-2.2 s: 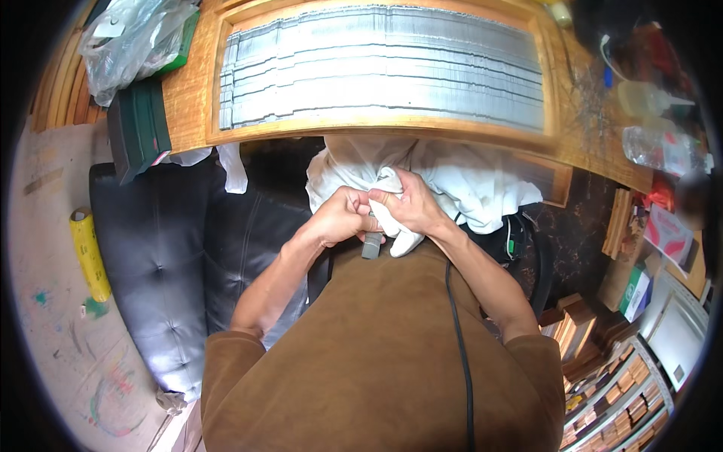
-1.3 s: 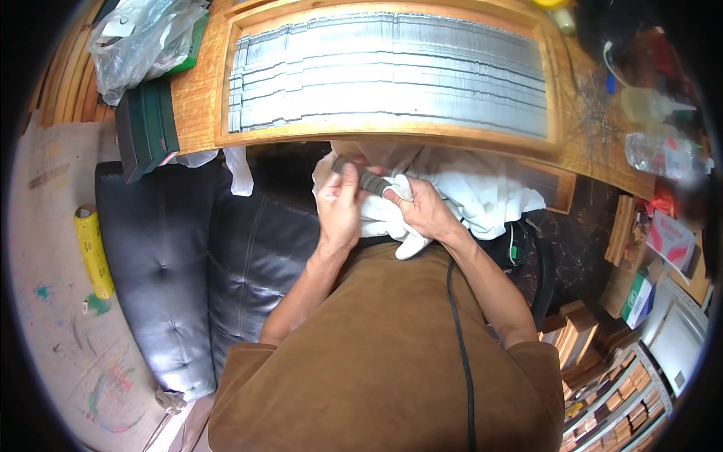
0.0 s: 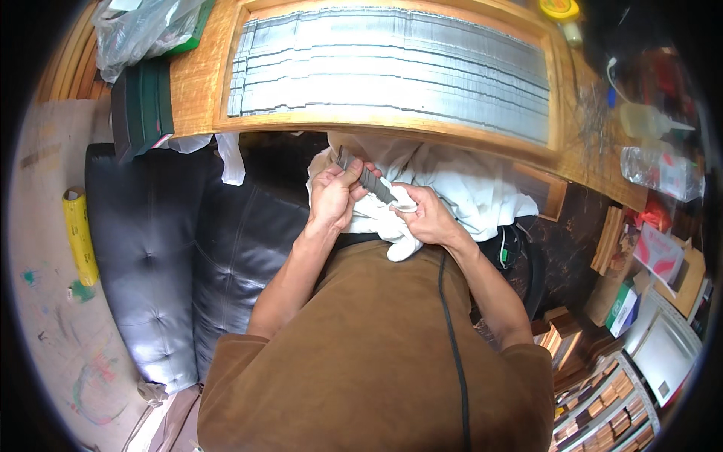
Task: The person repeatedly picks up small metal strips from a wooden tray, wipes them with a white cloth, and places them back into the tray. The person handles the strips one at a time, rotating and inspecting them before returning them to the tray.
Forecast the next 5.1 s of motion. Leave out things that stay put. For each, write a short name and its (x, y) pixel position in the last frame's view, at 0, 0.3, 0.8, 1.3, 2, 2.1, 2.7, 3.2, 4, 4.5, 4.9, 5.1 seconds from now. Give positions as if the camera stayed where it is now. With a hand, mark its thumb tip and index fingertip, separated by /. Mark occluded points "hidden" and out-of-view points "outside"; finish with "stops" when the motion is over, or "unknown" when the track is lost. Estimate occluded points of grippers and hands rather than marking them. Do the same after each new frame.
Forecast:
bundle of thin metal strips: (367, 179) (359, 175) (339, 179) (411, 193) (415, 193) (415, 191) (378, 158) (430, 133) (400, 191) (384, 194) stops
white cloth: (392, 217) (390, 214) (392, 207) (411, 214) stops
left hand: (357, 158)/(365, 163) (368, 168)/(372, 171) (318, 153)/(326, 154) (413, 162)/(418, 168) (429, 178)/(426, 178) (429, 180)/(424, 180) (388, 150)/(387, 147) (430, 125)/(444, 109) (407, 190)/(414, 183) (392, 201)/(400, 190) (388, 201)/(399, 191) (386, 201)/(398, 195)
right hand: (386, 206)/(384, 201) (376, 182)/(383, 192) (419, 207)/(410, 170) (412, 260)/(411, 244) (400, 255)/(403, 242) (410, 255)/(417, 243) (475, 153)/(500, 132) (436, 121)/(436, 100) (401, 181)/(398, 169) (387, 200)/(388, 189) stops

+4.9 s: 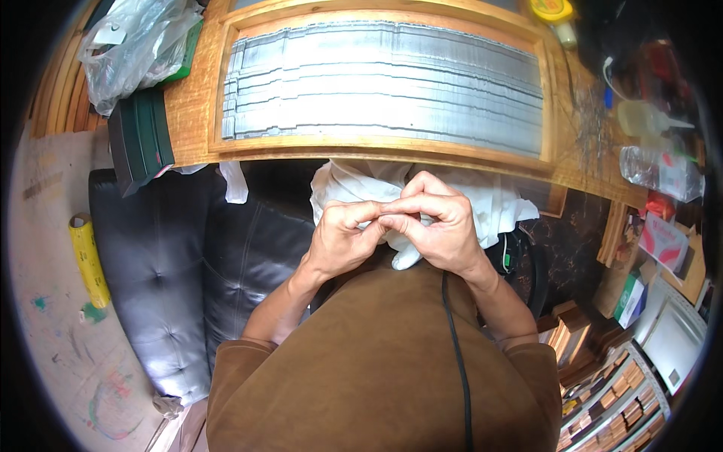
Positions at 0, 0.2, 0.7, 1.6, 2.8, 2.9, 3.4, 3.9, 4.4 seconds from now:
bundle of thin metal strips: (382, 215) (381, 215) (381, 214) (388, 217) (440, 207) (435, 207) (419, 185) (396, 202) (388, 211)
left hand: (389, 220)/(399, 209) (387, 219)/(398, 213) (386, 220)/(395, 218) (391, 222)/(404, 210) (439, 208)/(458, 186) (439, 203)/(456, 182) (430, 204)/(436, 195) (407, 200)/(410, 198) (393, 219)/(396, 207)
right hand: (385, 220)/(385, 208) (384, 219)/(383, 207) (384, 221)/(382, 207) (392, 219)/(391, 212) (445, 216)/(452, 201) (440, 213)/(446, 198) (418, 189)/(424, 177) (400, 186)/(394, 184) (386, 216)/(382, 206)

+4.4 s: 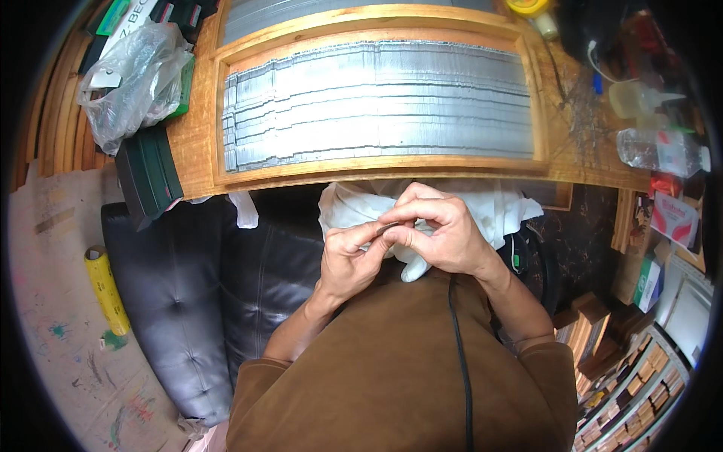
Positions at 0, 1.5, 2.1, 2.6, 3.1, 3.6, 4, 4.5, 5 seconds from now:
left hand: (396, 234)/(398, 222) (400, 235)/(400, 224) (405, 237)/(405, 225) (404, 232)/(407, 219) (408, 232)/(412, 220) (388, 226)/(421, 206) (391, 215)/(404, 202) (400, 237)/(407, 226) (404, 235)/(407, 230)
right hand: (387, 232)/(382, 223) (395, 231)/(399, 225) (401, 228)/(403, 221) (462, 200)/(461, 199) (462, 204)/(461, 201) (398, 238)/(387, 220) (384, 219)/(380, 204) (395, 233)/(388, 222) (393, 232)/(390, 221)

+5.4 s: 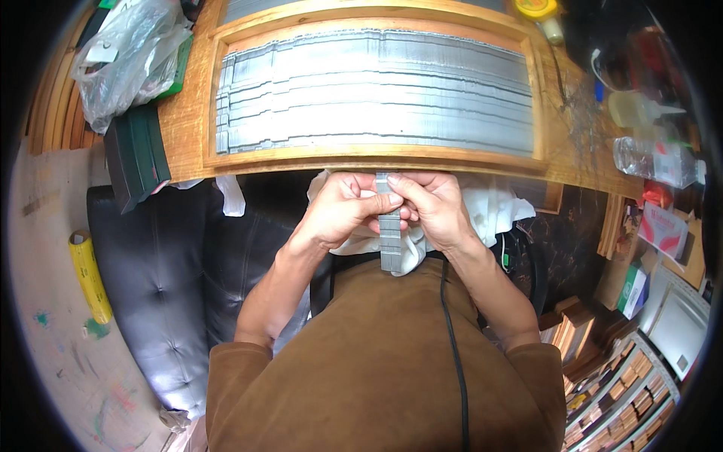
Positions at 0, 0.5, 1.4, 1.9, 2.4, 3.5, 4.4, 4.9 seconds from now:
bundle of thin metal strips: (389, 224) (380, 214) (381, 219) (381, 218) (379, 218) (380, 214) (375, 185) (371, 222)
left hand: (399, 197)/(405, 198) (388, 223)/(394, 213) (386, 226)/(392, 211) (389, 225)/(393, 210) (390, 225)/(394, 212) (397, 220)/(403, 210) (378, 190)/(408, 163) (381, 226)/(388, 214)
right hand: (394, 177)/(383, 187) (383, 220)/(382, 208) (383, 225)/(382, 212) (387, 224)/(390, 215) (391, 218)/(395, 213) (509, 191)/(510, 183) (378, 193)/(374, 171) (374, 226)/(368, 215)

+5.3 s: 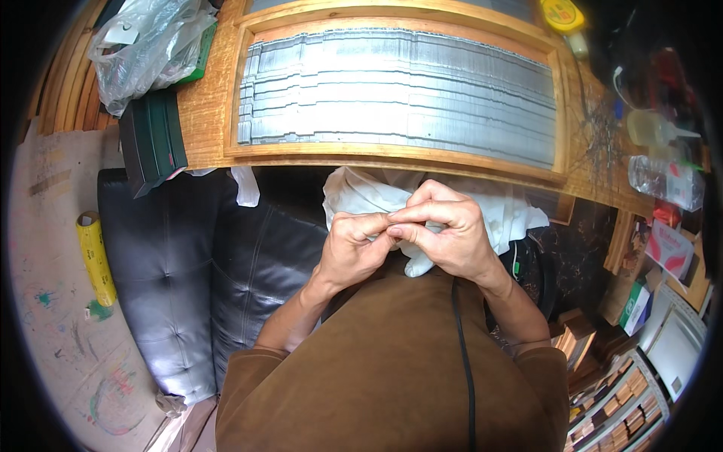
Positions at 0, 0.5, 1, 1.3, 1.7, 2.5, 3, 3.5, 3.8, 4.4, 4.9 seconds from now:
bundle of thin metal strips: (392, 224) (393, 226) (398, 224) (402, 223) (384, 215) (425, 241) (421, 212) (408, 214) (394, 221) (394, 230) (396, 229)
left hand: (400, 227)/(407, 218) (402, 227)/(410, 221) (407, 225)/(413, 219) (415, 228)/(419, 218) (401, 217)/(407, 203) (432, 234)/(467, 215) (432, 239)/(442, 226) (421, 212)/(421, 215) (409, 224)/(411, 218) (404, 231)/(411, 222) (404, 232)/(414, 223)
right hand: (395, 229)/(392, 218) (396, 229)/(396, 221) (402, 227)/(403, 220) (409, 224)/(407, 217) (540, 202)/(543, 199) (432, 246)/(428, 233) (417, 226)/(423, 211) (406, 198)/(403, 192) (395, 222)/(396, 213) (397, 237)/(395, 224) (397, 238)/(398, 227)

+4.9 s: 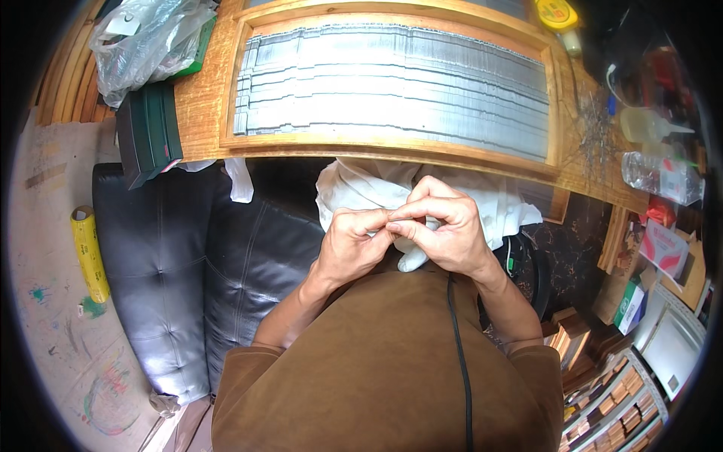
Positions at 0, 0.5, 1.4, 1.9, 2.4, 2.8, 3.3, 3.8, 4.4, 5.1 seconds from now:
bundle of thin metal strips: (390, 221) (389, 220) (393, 220) (393, 220) (392, 217) (373, 208) (406, 212) (408, 163) (405, 215) (389, 214)
left hand: (398, 224)/(407, 215) (396, 226)/(407, 218) (401, 228)/(409, 218) (401, 227)/(409, 216) (403, 224)/(410, 214) (392, 214)/(398, 201) (419, 216)/(431, 199) (408, 165)/(428, 149) (420, 196)/(423, 199) (412, 215)/(414, 208)
right hand: (391, 229)/(392, 218) (393, 225)/(390, 212) (398, 226)/(397, 215) (399, 224)/(401, 217) (401, 219)/(402, 212) (533, 180)/(535, 177) (489, 200)/(491, 196) (411, 169)/(407, 148) (410, 176)/(403, 183) (396, 212)/(396, 198)

